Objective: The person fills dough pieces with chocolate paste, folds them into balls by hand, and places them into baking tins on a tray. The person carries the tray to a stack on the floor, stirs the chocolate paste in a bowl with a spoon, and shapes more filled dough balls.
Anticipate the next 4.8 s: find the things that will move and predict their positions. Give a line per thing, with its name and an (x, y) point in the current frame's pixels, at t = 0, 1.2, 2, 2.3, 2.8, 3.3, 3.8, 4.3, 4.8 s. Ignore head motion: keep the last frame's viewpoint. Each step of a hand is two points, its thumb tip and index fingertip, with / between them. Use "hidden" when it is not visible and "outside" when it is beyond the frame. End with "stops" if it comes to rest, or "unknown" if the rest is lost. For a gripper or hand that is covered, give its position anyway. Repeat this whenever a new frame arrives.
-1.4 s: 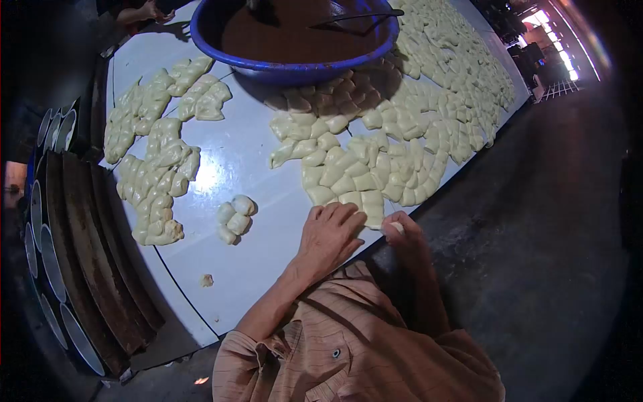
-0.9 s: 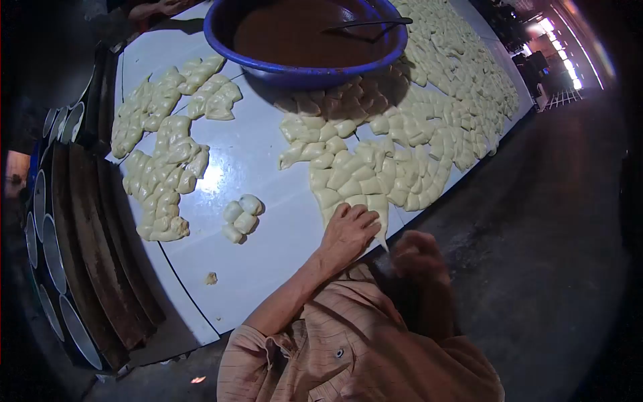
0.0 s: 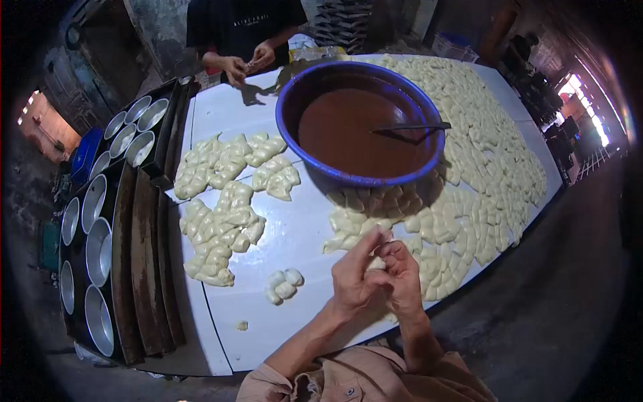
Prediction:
small pale dough piece: (376, 264) (336, 216) (296, 277) (298, 300) (292, 318) (293, 299) (288, 301) stops
small pale dough piece: hidden hidden hidden hidden hidden hidden (388, 231) (392, 226) (416, 229)
left hand: (389, 278)/(371, 228) (314, 224)/(332, 216) (284, 274)/(288, 265) (286, 299)/(292, 292) (275, 312)/(284, 306) (290, 309)/(286, 298) (359, 257)/(359, 244) (380, 225)/(386, 215) (383, 228)/(387, 220)
right hand: (372, 268)/(380, 247) (337, 198)/(331, 198) (293, 291)/(285, 274) (291, 302)/(295, 293) (300, 322)/(296, 309) (346, 277)/(346, 273) (396, 234)/(393, 229) (393, 232)/(393, 219) (410, 231)/(417, 225)

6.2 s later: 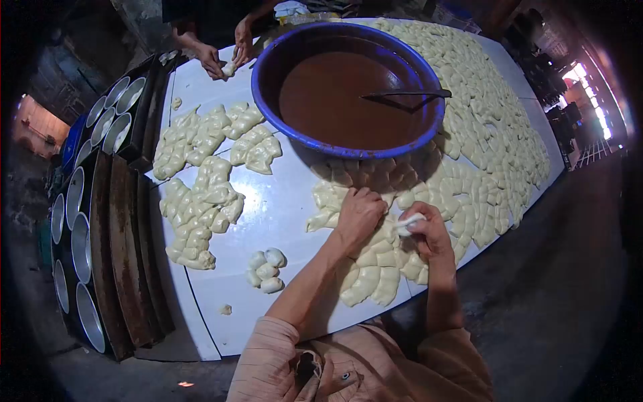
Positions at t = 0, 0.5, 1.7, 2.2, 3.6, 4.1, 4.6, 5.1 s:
small pale dough piece: (408, 224) (385, 219) (348, 145) (315, 188) (281, 244) (284, 253) (284, 254) (297, 269)
left hand: (378, 216)/(383, 208) (378, 224)/(372, 218) (324, 216)/(323, 204) (302, 201)/(317, 191) (277, 244)/(279, 232) (276, 246)/(276, 237) (288, 254)/(288, 244) (247, 278)/(224, 259)
right hand: (405, 223)/(402, 216) (385, 218)/(380, 209) (334, 133)/(339, 135) (318, 162)/(312, 166) (281, 247)/(280, 244) (289, 242)/(282, 221) (284, 238)/(295, 243) (300, 271)/(301, 249)

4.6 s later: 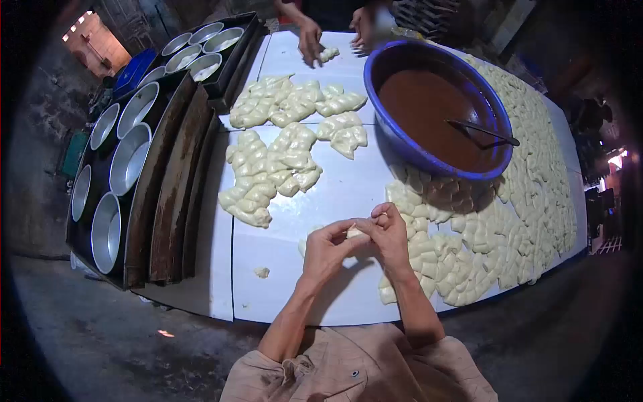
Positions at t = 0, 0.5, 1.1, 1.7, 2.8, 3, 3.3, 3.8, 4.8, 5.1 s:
long dark spoon: (485, 130) (485, 130) (485, 130) (485, 130) (485, 130) (485, 130) (485, 130) (484, 132) (476, 86) (465, 123)
small pale dough piece: (356, 233) (361, 251) (321, 260) hidden hidden hidden hidden hidden hidden hidden
cluster of filled dough balls: (322, 244) (322, 244) (318, 244) (310, 249) (113, 236) stops
left hand: (361, 234)/(360, 225) (312, 244)/(291, 220) (318, 265)/(296, 226) (315, 265)/(300, 230) (83, 228)/(69, 206) (83, 212)/(71, 204) (69, 223)/(59, 207) (311, 225)/(303, 200) (372, 95)/(378, 110) (368, 98)/(373, 113)
right hand: (364, 217)/(370, 226) (365, 253)/(369, 234) (332, 251)/(335, 246) (314, 247)/(313, 233) (139, 109)/(158, 97) (146, 108)/(159, 99) (140, 95)/(149, 81) (504, 130)/(503, 144) (500, 47)/(489, 61) (490, 82)/(474, 104)

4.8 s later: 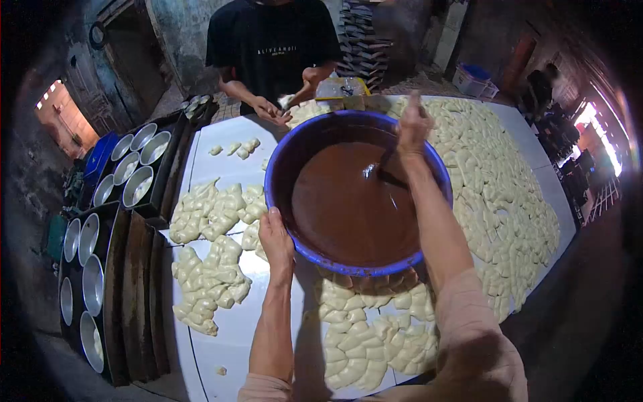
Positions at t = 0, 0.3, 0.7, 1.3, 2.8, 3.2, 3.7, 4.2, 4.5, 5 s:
long dark spoon: (394, 151) (369, 220) (365, 145) (339, 164) (408, 218) (331, 196) (394, 223) (421, 186) (407, 216) (433, 205)
left hand: (271, 208)/(282, 220) (271, 209)/(281, 222) (271, 207)/(282, 219) (271, 209)/(281, 221) (273, 210)/(283, 219) (275, 210)/(285, 219) (270, 211)/(280, 221) (271, 210)/(281, 220) (271, 210)/(280, 223) (283, 213)/(286, 231)
right hand: (411, 93)/(402, 115) (383, 169)/(371, 201) (372, 88)/(366, 115) (338, 127)/(335, 147) (458, 160)/(449, 193) (328, 153)/(336, 185) (427, 159)/(425, 194) (470, 138)/(461, 166) (461, 159)/(449, 191) (485, 175)/(470, 187)

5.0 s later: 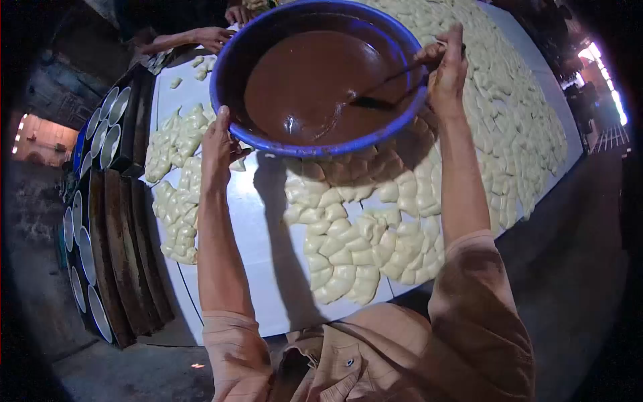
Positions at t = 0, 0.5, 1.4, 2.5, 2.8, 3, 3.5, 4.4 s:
long dark spoon: (402, 72) (418, 81) stops
small pale dough piece: hidden (392, 218) (401, 224) (437, 216) (451, 218) (425, 226) (338, 245) (279, 255)
stretched strip of dough: hidden hidden (385, 233) (400, 197) (397, 185) (418, 177) (232, 251) (231, 258)
left hand: (225, 109)/(236, 128) (321, 222)/(317, 220) (387, 224)/(387, 215) (412, 198)/(412, 170) (411, 185)/(414, 157) (436, 179)/(436, 146) (206, 236)/(207, 210) (264, 267)/(268, 254)
right hand: (456, 27)/(441, 45) (406, 218)/(406, 207) (391, 235)/(387, 210) (423, 226)/(419, 219) (439, 223)/(440, 212) (397, 245)/(404, 213) (334, 255)/(331, 242) (279, 261)/(285, 247)

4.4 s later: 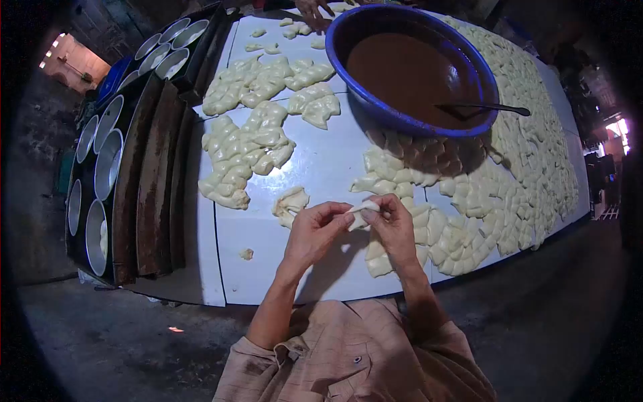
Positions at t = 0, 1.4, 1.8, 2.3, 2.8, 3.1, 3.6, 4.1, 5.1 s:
small pale dough piece: (364, 210) (340, 224) (334, 211) (397, 157) (414, 107) (425, 105) (360, 166) (327, 194) (337, 230)
left hand: (350, 216)/(350, 208) (245, 257)/(236, 245) (300, 238)/(255, 204) (398, 198)/(365, 161) (347, 200)/(346, 188) (385, 173)/(388, 169) (339, 171)/(345, 167) (322, 174)/(325, 169) (328, 220)/(334, 221)
right hand: (363, 215)/(370, 204) (341, 229)/(336, 219) (331, 219)/(332, 208) (414, 140)/(408, 136) (415, 105)/(416, 109) (427, 85)/(422, 87) (359, 181)/(362, 154) (337, 207)/(328, 182) (336, 215)/(341, 215)

